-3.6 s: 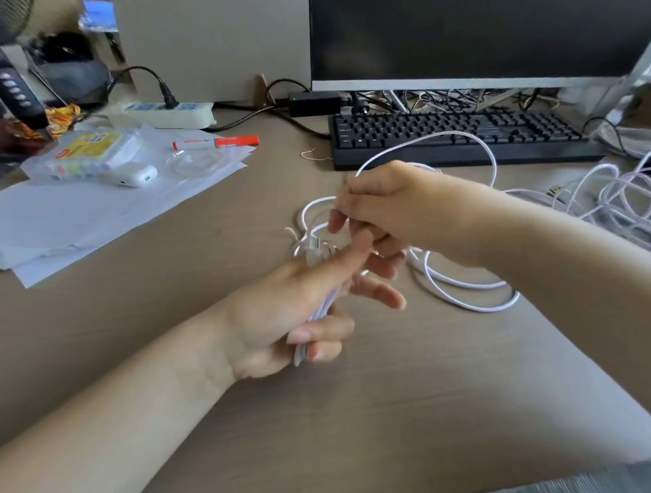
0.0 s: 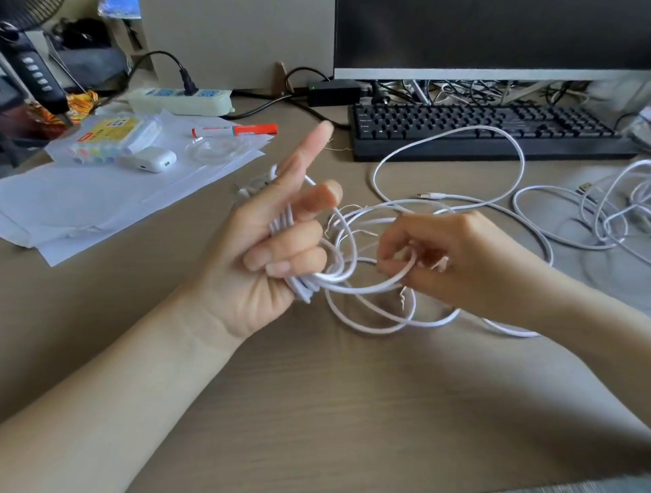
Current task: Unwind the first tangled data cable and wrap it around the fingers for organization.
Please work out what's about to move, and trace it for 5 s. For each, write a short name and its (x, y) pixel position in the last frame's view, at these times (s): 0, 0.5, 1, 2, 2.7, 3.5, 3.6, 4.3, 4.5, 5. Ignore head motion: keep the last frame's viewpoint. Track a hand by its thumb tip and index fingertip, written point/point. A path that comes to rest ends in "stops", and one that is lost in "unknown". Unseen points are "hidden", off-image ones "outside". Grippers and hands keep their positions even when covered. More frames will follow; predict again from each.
white data cable: (310, 280) (341, 282) (340, 287) (327, 228) (331, 219) (328, 228) (328, 227) (321, 214) (318, 210) (313, 199)
bunch of white twist ties: (348, 221) (348, 221) (348, 221) (348, 221) (402, 221) (366, 220) (351, 214) (334, 179) (329, 168) (316, 141)
right hand: (388, 273)/(386, 266) (394, 213)/(380, 214) (386, 140)/(385, 136) (361, 286)/(331, 237) (397, 212)/(392, 208) (359, 191)/(360, 197) (342, 194)/(341, 199) unknown

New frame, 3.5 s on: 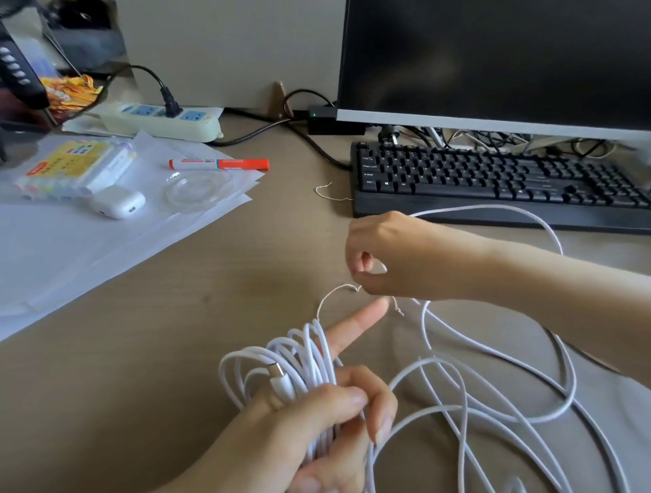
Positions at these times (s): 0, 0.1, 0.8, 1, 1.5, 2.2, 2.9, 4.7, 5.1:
white data cable: (308, 364) (307, 367) (298, 357) (295, 354) (286, 346) (263, 342) (238, 378) (281, 413) (280, 417)
bunch of white twist ties: (361, 288) (345, 281) (327, 241) (322, 229) (309, 198) stops
right hand: (355, 274)/(355, 280) (333, 279)/(332, 284) unknown

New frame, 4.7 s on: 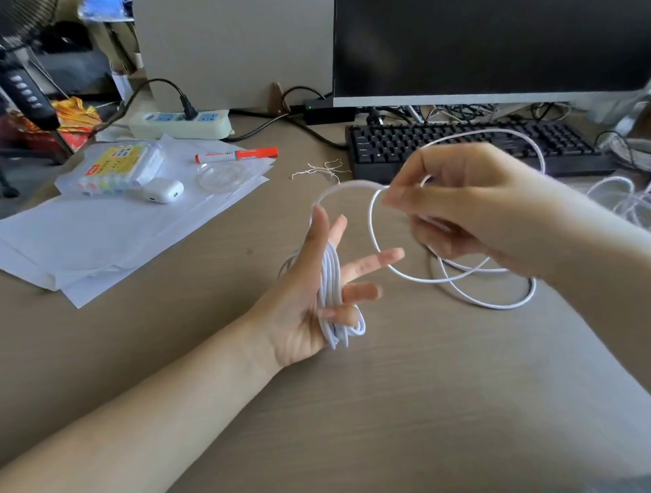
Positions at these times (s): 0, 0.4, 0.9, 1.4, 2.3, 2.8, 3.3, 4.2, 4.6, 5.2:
white data cable: (331, 285) (332, 282) (322, 285) (362, 303) (325, 270) (317, 271) (344, 292) (320, 288) (312, 272) (329, 326)
left hand: (322, 206)/(353, 211) (346, 204)/(363, 208) (358, 226)/(381, 213) (415, 347)/(426, 330) (357, 227)/(346, 175) (357, 243)/(372, 241) (385, 330)/(405, 302) (372, 220)/(379, 248) (337, 213)/(355, 170) (383, 315)/(382, 308)
right hand: (383, 197)/(395, 210) (365, 315)/(384, 323) (355, 339)/(386, 350) (388, 269)/(382, 273) (392, 298)/(367, 253) (386, 346)/(412, 354) (398, 269)/(422, 255) (357, 283)/(353, 272) (368, 319)/(376, 334) (373, 289)/(391, 268)

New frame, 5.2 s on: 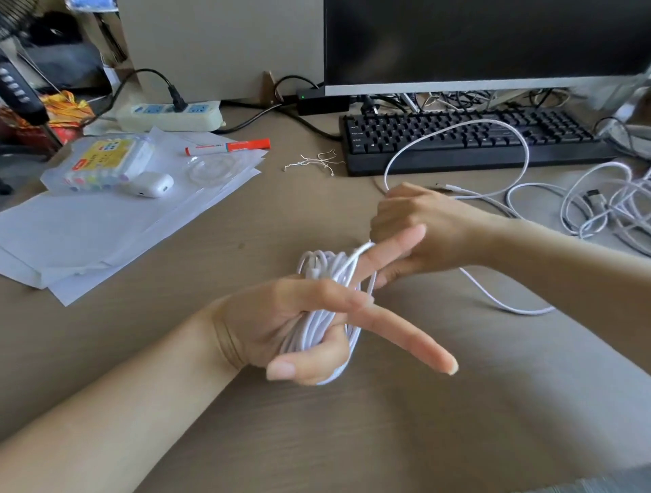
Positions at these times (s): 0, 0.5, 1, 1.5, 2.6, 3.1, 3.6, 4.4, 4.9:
white data cable: (320, 320) (322, 291) (315, 270) (309, 264) (333, 323) (326, 298) (317, 275) (311, 261) (332, 304)
left hand: (373, 309)/(376, 302) (371, 231)/(386, 230) (359, 209)/(345, 188) (341, 216)/(304, 151) (394, 302)/(421, 246) (410, 264)/(404, 235) (354, 216)/(346, 174) (340, 226)/(364, 220) (397, 298)/(414, 238)
right hand: (365, 282)/(384, 260) (346, 164)/(387, 176) (339, 260)/(329, 258) (368, 288)/(364, 283) unknown

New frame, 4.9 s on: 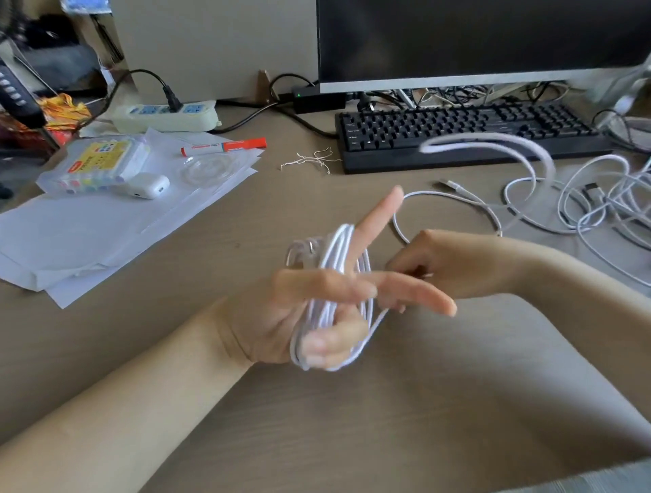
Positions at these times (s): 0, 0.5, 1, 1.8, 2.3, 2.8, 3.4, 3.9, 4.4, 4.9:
white data cable: (328, 303) (339, 306) (329, 244) (324, 258) (363, 266) (353, 307) (346, 267) (348, 262) (327, 238) (362, 252)
left hand: (391, 296)/(409, 235) (406, 260)/(414, 252) (343, 151)/(347, 180) (370, 216)/(368, 149) (397, 326)/(491, 225) (429, 295)/(416, 233) (361, 174)/(385, 227) (364, 190)/(345, 166) (357, 187)/(372, 144) (404, 303)/(464, 217)
right hand: (384, 299)/(392, 312) (345, 198)/(340, 213) (372, 219)/(345, 208) (381, 283)/(383, 278) (379, 219)/(379, 241) (371, 171)/(369, 192) (380, 201)/(354, 204) (379, 257)/(343, 239) (368, 270)/(392, 317) (397, 260)/(399, 264)

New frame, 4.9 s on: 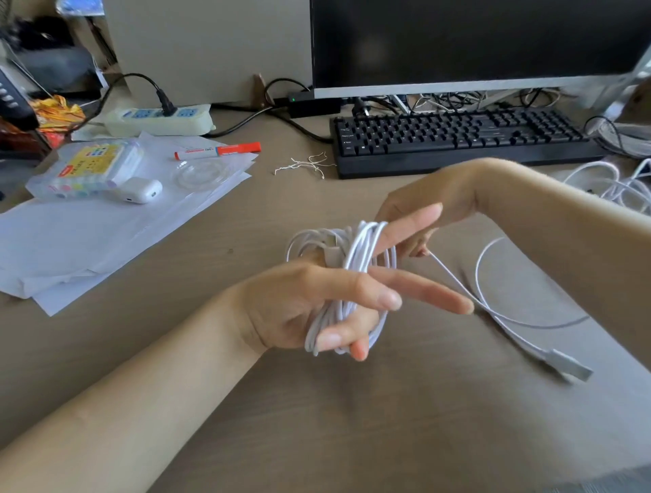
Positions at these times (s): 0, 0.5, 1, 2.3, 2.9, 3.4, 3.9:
white data cable: (354, 259) (336, 289) (332, 270) (327, 254) (332, 288) (327, 266) (317, 262)
left hand: (396, 313)/(455, 225) (402, 254)/(404, 226) (348, 180)/(372, 216) (377, 226)/(422, 178) (392, 258)/(411, 235) (339, 174)/(390, 204) (344, 191)/(365, 185)
right hand: (390, 267)/(392, 271) (339, 178)/(334, 197) (345, 168)/(334, 170) (367, 300)/(389, 295) (349, 223)/(377, 193) (337, 172)/(349, 197) (341, 251)/(328, 246)

